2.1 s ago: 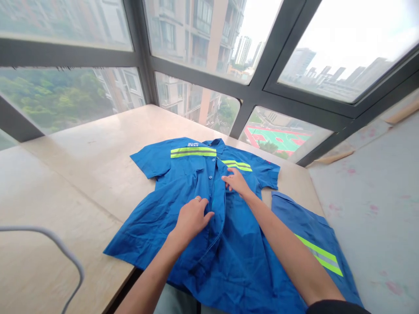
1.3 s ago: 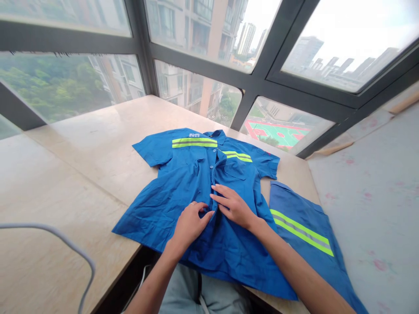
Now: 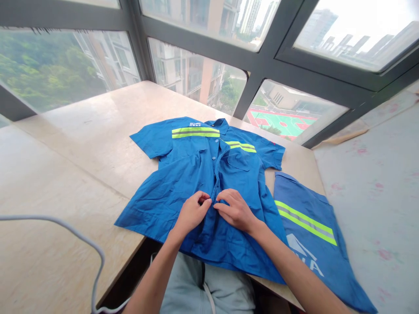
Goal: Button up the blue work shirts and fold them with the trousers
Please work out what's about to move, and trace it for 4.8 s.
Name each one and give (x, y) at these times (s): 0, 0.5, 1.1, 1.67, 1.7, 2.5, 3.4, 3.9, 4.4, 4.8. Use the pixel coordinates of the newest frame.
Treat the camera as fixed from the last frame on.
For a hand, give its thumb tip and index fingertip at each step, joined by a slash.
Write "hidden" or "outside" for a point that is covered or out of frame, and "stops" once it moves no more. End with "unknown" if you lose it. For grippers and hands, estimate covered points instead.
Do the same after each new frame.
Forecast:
left hand: (210, 200)/(210, 200) (210, 201)/(214, 202) (196, 196)/(195, 196) (154, 175)/(152, 176) (156, 176)/(153, 176) (140, 171)/(140, 174) (132, 170)/(126, 158) (204, 202)/(208, 197) (201, 204)/(207, 201) (203, 204)/(207, 201)
right hand: (219, 208)/(212, 208) (219, 206)/(205, 202) (235, 198)/(236, 184) (260, 196)/(259, 192) (259, 197)/(259, 193) (285, 196)/(285, 200) (220, 191)/(210, 190) (215, 200)/(209, 200) (210, 198)/(209, 200) (217, 200)/(214, 204)

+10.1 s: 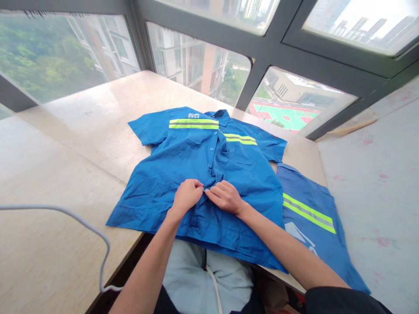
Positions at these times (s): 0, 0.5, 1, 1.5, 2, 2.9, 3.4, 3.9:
left hand: (200, 189)/(204, 189) (201, 188)/(203, 190) (206, 185)/(202, 190) (202, 187)/(202, 189) (198, 197)/(199, 194) (160, 198)/(157, 185) (208, 174)/(208, 168) (210, 170)/(208, 171)
right hand: (208, 193)/(208, 194) (205, 193)/(208, 197) (205, 194)/(209, 199) (206, 196)/(206, 197) (204, 193)/(206, 193) (233, 206)/(232, 192) (235, 192)/(235, 185) (217, 171)/(210, 159)

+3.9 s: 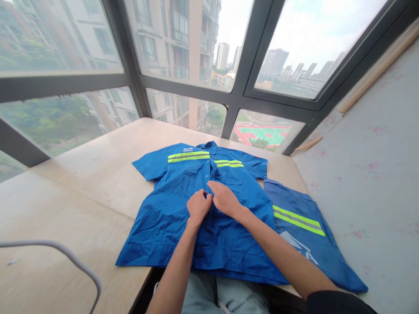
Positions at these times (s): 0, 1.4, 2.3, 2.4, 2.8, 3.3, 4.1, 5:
right hand: (214, 195)/(207, 185) (214, 195)/(212, 198) (209, 195)/(210, 191) (209, 193)/(211, 192) (211, 192)/(209, 194) (210, 193)/(211, 194) (210, 192)/(209, 192) (210, 190)/(207, 192)

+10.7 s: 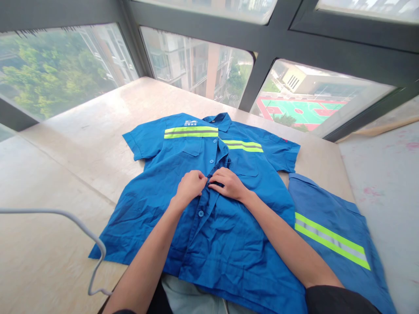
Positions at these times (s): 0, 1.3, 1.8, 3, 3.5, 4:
left hand: (205, 179)/(205, 182) (203, 205)/(201, 189) (203, 213)/(199, 195) (144, 155)/(141, 150) (151, 175)/(140, 178) (153, 176)/(138, 177)
right hand: (209, 186)/(209, 184) (210, 178)/(207, 177) (212, 185)/(208, 178) stops

